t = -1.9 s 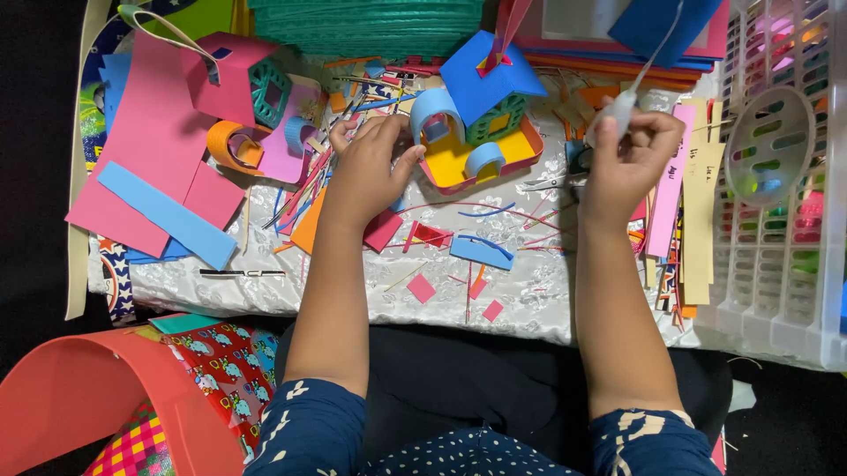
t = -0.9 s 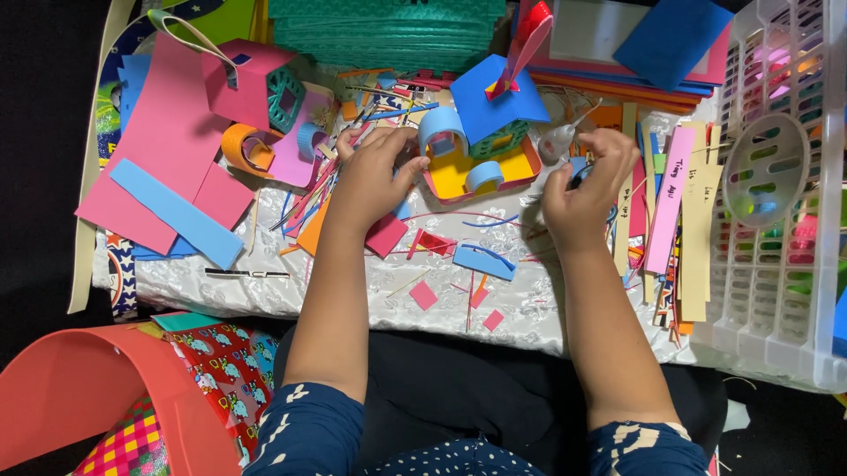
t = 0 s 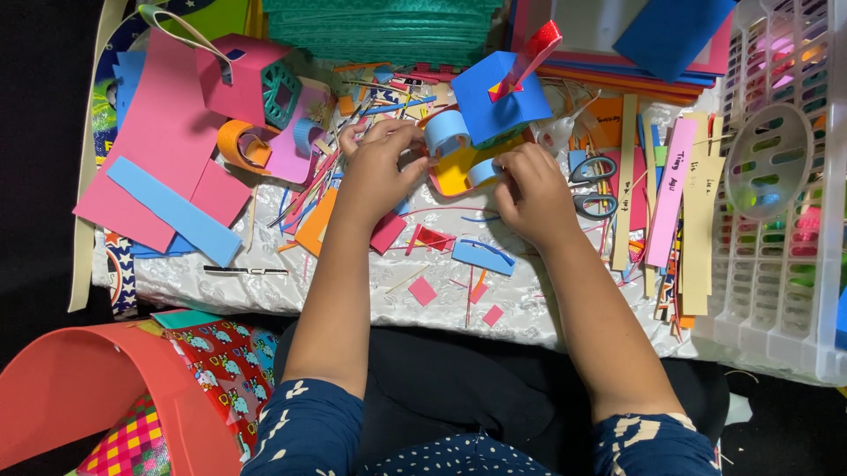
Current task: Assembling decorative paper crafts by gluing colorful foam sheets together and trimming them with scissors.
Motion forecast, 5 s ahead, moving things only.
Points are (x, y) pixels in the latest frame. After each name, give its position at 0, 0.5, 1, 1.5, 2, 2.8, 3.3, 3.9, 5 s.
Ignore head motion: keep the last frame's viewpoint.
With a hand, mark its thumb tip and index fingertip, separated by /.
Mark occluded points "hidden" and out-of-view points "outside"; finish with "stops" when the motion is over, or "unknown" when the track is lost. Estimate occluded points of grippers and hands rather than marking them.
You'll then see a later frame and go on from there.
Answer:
left hand: (428, 163)/(424, 141) (432, 163)/(429, 140) (432, 160)/(427, 137) (432, 159)/(428, 133) (431, 158)/(424, 137) (426, 155)/(421, 134) (424, 156)/(423, 132) (413, 157)/(412, 103) (416, 147)/(426, 121)
right hand: (502, 175)/(492, 165) (501, 173)/(491, 163) (502, 174)/(492, 163) (501, 173)/(491, 163) (500, 171)/(492, 160) (499, 171)/(491, 160) (501, 171)/(490, 161) (510, 177)/(501, 167) (509, 157)/(529, 131)

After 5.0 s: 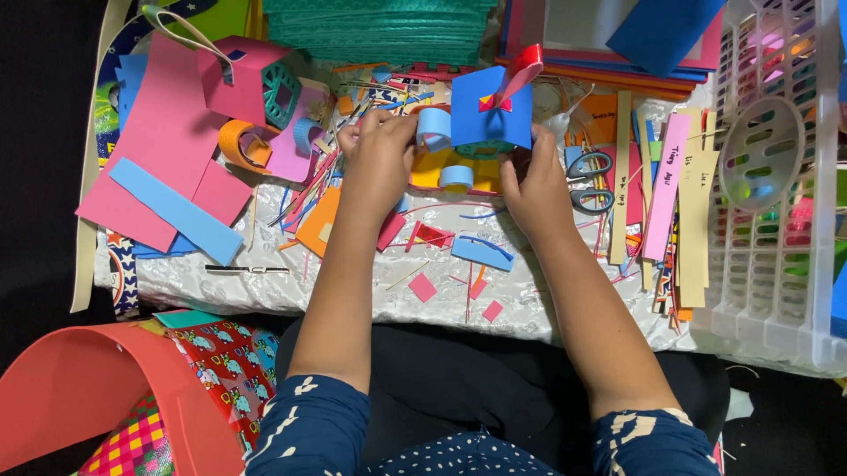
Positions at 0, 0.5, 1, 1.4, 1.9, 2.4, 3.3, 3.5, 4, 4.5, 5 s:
blue-roofed foam house craft on yellow base: (478, 134) (475, 135) (480, 135) (473, 123) (531, 117) (517, 113) (531, 124) (532, 124) (534, 117) (534, 105) (540, 120)
left hand: (414, 148)/(424, 122) (409, 149)/(416, 119) (414, 152)/(415, 123) (412, 141)/(407, 108) (431, 225)/(409, 106) (460, 181)/(410, 84) (477, 208)/(430, 98) (473, 207)/(422, 99) (486, 212)/(434, 98) (482, 196)/(432, 91) (481, 208)/(441, 117)
right hand: (506, 156)/(525, 130) (501, 158)/(519, 126) (513, 155)/(527, 127) (505, 156)/(517, 124) (530, 226)/(588, 143) (524, 219)/(573, 137) (521, 232)/(599, 138) (505, 226)/(598, 135) (520, 213)/(603, 129) (526, 221)/(600, 142) (576, 269)/(639, 204)

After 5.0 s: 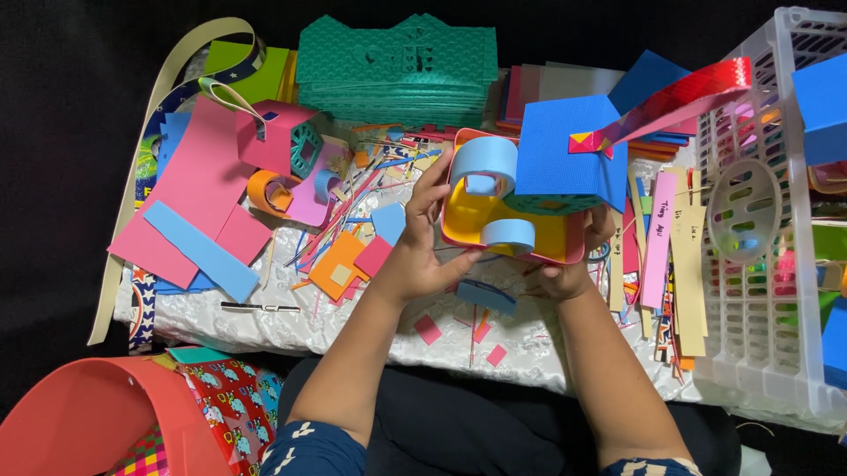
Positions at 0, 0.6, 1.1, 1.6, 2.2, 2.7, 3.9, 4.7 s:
blue-roofed foam house craft on yellow base: (535, 181) (528, 177) (529, 178) (522, 166) (509, 166) (519, 163) (491, 169) (480, 176)
left hand: (486, 254)/(452, 177) (487, 248)/(475, 188) (483, 251)/(484, 193) (468, 218)/(478, 194) (463, 197)/(450, 187) (456, 194)/(445, 187) (428, 197)/(423, 164) (431, 196)/(436, 164)
right hand: (575, 316)/(628, 256) (535, 280)/(588, 208) (541, 276)/(591, 199) (550, 207)/(579, 171) (531, 208)/(577, 163) (533, 209)/(583, 167) (540, 199)/(535, 164) (526, 203)/(520, 167)

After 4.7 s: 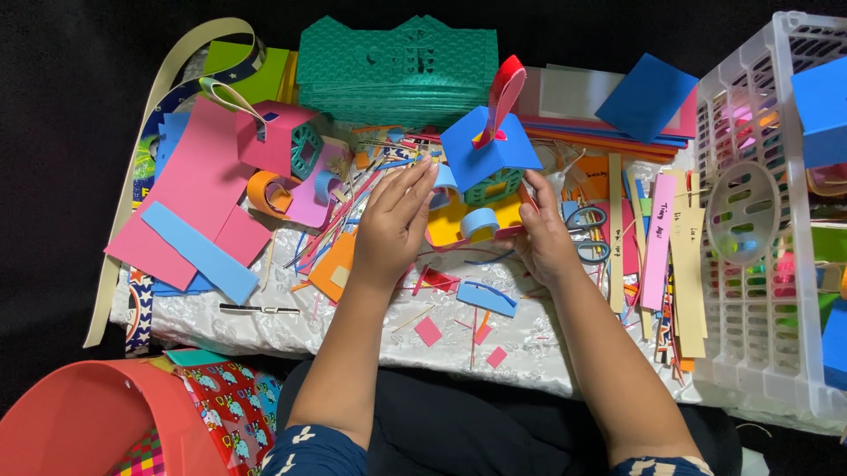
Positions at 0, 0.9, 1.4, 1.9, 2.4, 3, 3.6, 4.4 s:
blue-roofed foam house craft on yellow base: (482, 176) (481, 176) (495, 163) (508, 162) (549, 185) (558, 185) (573, 180) (501, 195)
left hand: (433, 195)/(438, 163) (434, 198)/(432, 159) (436, 194)/(398, 134) (474, 227)/(429, 157) (493, 256)/(427, 157) (493, 247)/(436, 157) (477, 279)/(458, 217) (449, 247)/(410, 193)
right hand: (527, 203)/(521, 168) (526, 202)/(519, 168) (534, 200)/(535, 161) (538, 200)/(557, 162) (599, 243)/(619, 178) (608, 240)/(623, 174) (621, 226)/(636, 178) (536, 250)/(554, 200)

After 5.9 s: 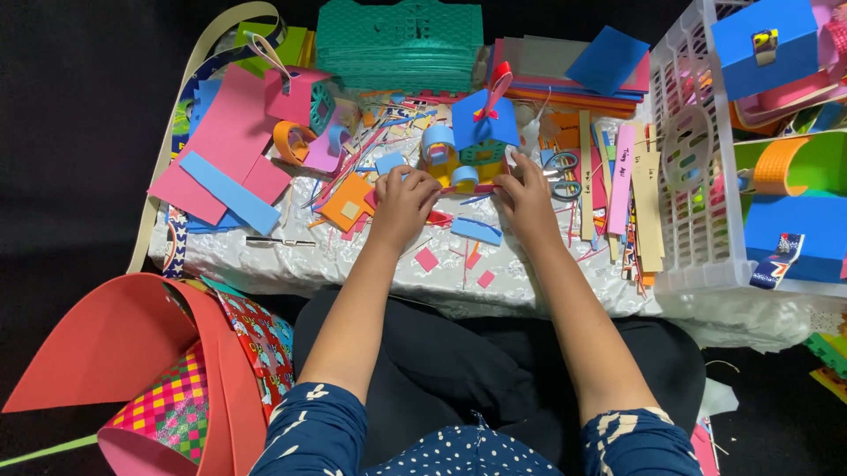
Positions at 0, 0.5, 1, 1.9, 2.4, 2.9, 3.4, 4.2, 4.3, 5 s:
left hand: (440, 193)/(441, 187) (450, 190)/(450, 176) (443, 190)/(447, 184) (444, 189)/(447, 165) (444, 192)/(447, 172) stops

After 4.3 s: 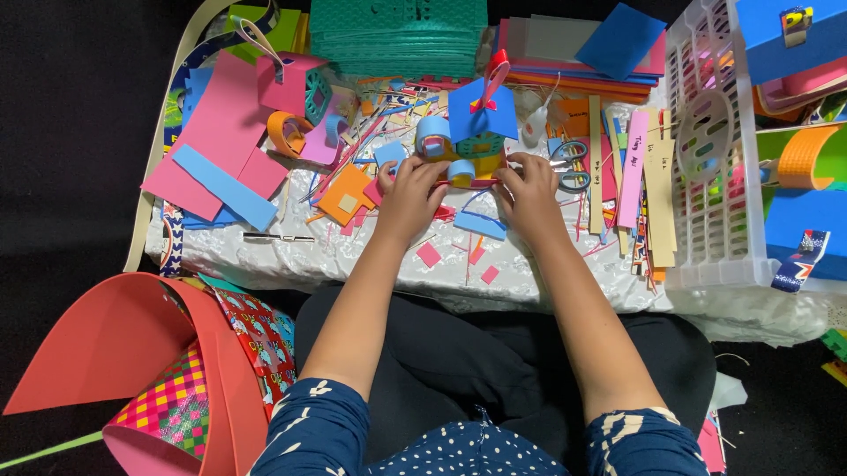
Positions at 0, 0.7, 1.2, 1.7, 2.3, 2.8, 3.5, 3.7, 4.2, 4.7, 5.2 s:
left hand: (449, 186)/(451, 164) (449, 186)/(450, 165) (449, 186)/(450, 165) (449, 186)/(451, 165) (447, 186)/(449, 161) (447, 187)/(449, 181) (443, 184)/(447, 184) (443, 184)/(445, 185) (442, 183)/(446, 182) (446, 183)/(448, 171) (444, 189)/(462, 164)
right hand: (496, 186)/(494, 177) (496, 186)/(494, 178) (496, 186)/(494, 178) (495, 187)/(494, 178) (494, 186)/(494, 177) (475, 185)/(468, 175) (464, 180)/(448, 173) (461, 180)/(448, 173) (457, 176)/(449, 171) (479, 182)/(484, 177) (471, 177)/(478, 174)

